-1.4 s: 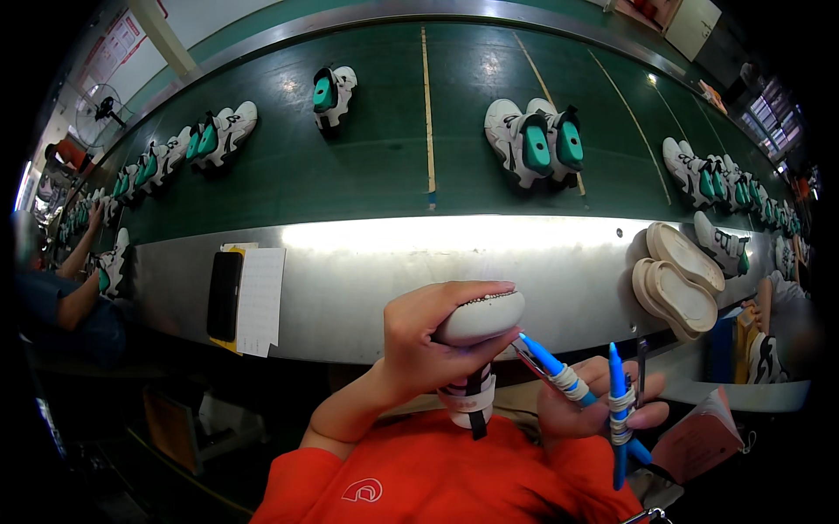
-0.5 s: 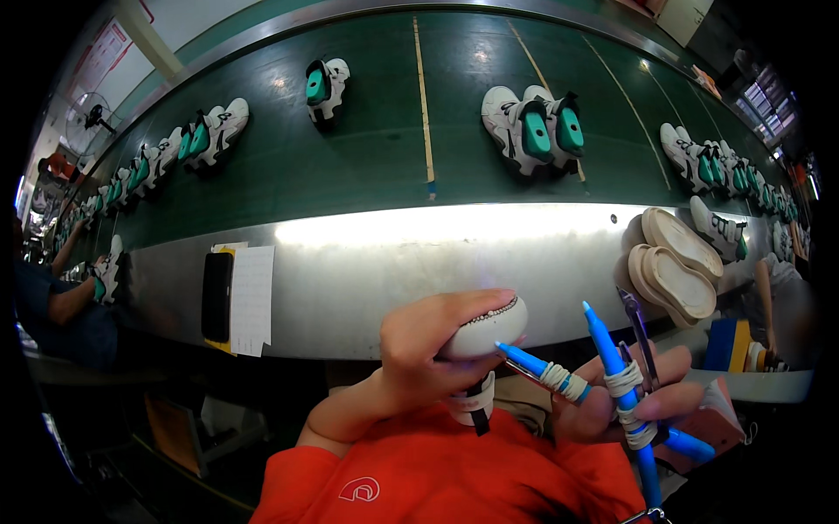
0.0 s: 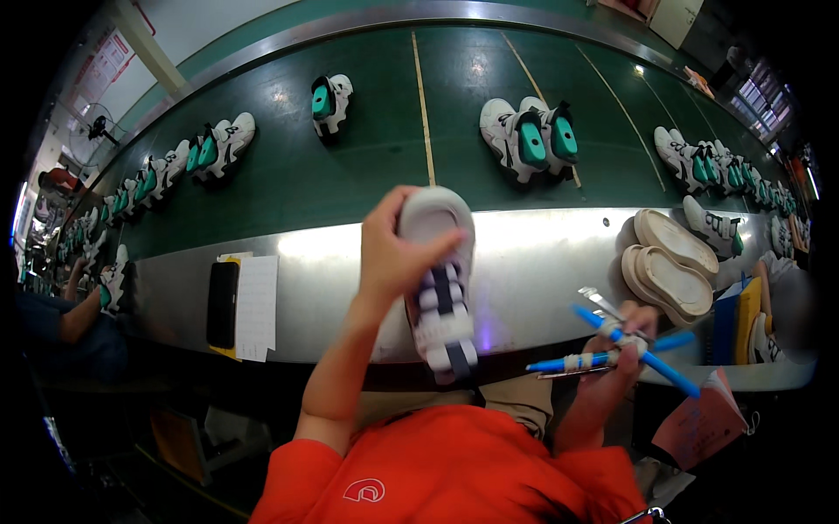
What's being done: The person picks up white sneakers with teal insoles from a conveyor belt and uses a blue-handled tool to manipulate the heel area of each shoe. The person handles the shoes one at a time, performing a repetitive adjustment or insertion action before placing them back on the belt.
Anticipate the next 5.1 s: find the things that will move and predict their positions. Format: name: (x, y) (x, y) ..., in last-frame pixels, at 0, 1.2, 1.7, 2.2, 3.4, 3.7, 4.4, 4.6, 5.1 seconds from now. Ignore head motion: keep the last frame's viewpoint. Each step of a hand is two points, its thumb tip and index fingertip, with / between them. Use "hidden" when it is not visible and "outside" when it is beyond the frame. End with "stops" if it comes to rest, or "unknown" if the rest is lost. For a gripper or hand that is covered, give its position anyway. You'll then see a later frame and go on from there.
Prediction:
white sneaker with teal insert: (439, 286) (401, 336) (415, 347) hidden (366, 317) (385, 347) (389, 141) stops
white sneaker with teal insert: (330, 103) (330, 103) (330, 103) (330, 103) (330, 103) (330, 103) (330, 103) (333, 102) (316, 214)
bunch of blue pens and tools bound with rubber bands: (616, 350) (577, 368) (538, 426) (513, 431) (540, 304) (522, 325) (514, 316) (514, 314) (506, 313)
left hand: (461, 234)/(435, 204) (432, 403)/(396, 321) (444, 408)/(421, 326) unknown
right hand: (636, 341)/(626, 330) (611, 362)/(560, 361) (547, 463)/(518, 419) (518, 468)/(494, 426) (582, 264)/(543, 286) (541, 293)/(526, 311) (536, 294)/(521, 306) (537, 293)/(521, 304) (527, 289)/(512, 301)

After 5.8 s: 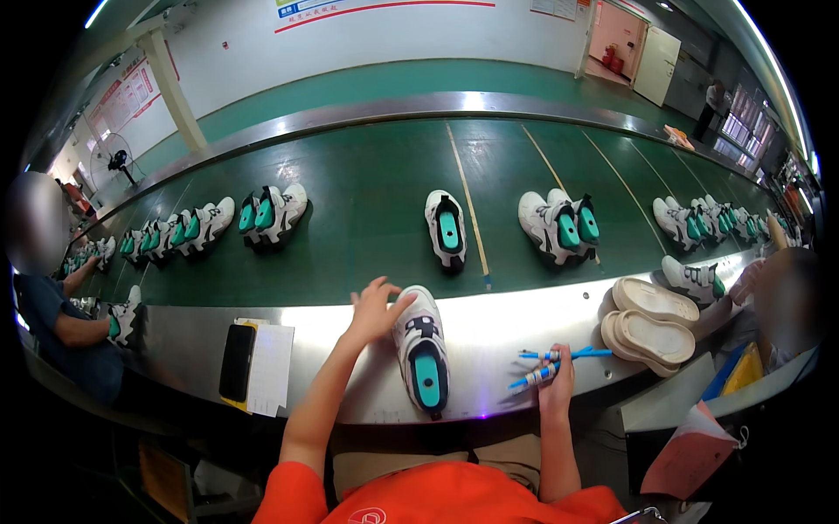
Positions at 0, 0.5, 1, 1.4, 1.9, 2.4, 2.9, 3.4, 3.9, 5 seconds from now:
white sneaker with teal insert: (421, 350) (445, 409) (445, 411) (442, 411) (435, 392) (400, 383) (396, 386) (377, 402) (363, 400) (342, 373)
bunch of blue pens and tools bound with rubber bands: (551, 363) (573, 378) (543, 452) (537, 450) (590, 437) (531, 403) (522, 426) (478, 456) (446, 463) (395, 415)
left hand: (415, 298)/(397, 291) (484, 381)/(468, 346) (480, 399)/(471, 363) (479, 403)/(470, 367) (467, 362)/(450, 326) (407, 406)/(386, 359) (414, 447)/(409, 447) (413, 449)/(388, 386) (405, 447)/(376, 383) (382, 419)/(338, 327)
right hand: (567, 347)/(557, 351) (573, 371)/(596, 362) (536, 454)/(564, 458) (527, 448)/(565, 452) (594, 411)/(615, 423) (550, 378)/(534, 386) (534, 411)/(518, 417) (490, 470)/(477, 455) (449, 490)/(444, 461) (372, 432)/(383, 403)

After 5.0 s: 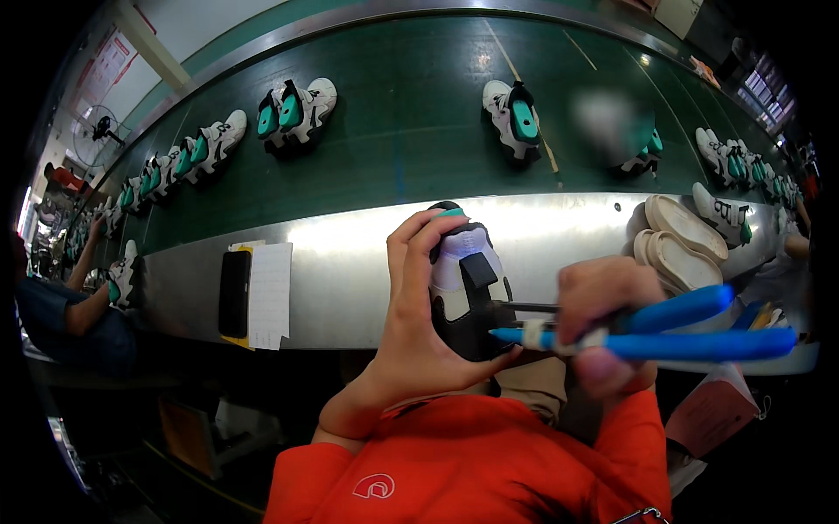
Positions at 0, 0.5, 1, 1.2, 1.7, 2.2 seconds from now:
white sneaker with teal insert: (468, 286) (465, 320) (479, 133) stops
bunch of blue pens and tools bound with rubber bands: (610, 335) (586, 299) (575, 286) (579, 292) (502, 290) (504, 295)
left hand: (517, 342)/(470, 222) (469, 386)/(479, 400) (498, 204)/(491, 160) (513, 215)/(506, 195) (503, 331)/(505, 320) (506, 334)/(510, 328)
right hand: (584, 365)/(581, 322) (603, 274)/(591, 285) (594, 266)/(580, 275) (594, 271)/(580, 282) (514, 261)/(507, 255) (517, 244)/(511, 243)

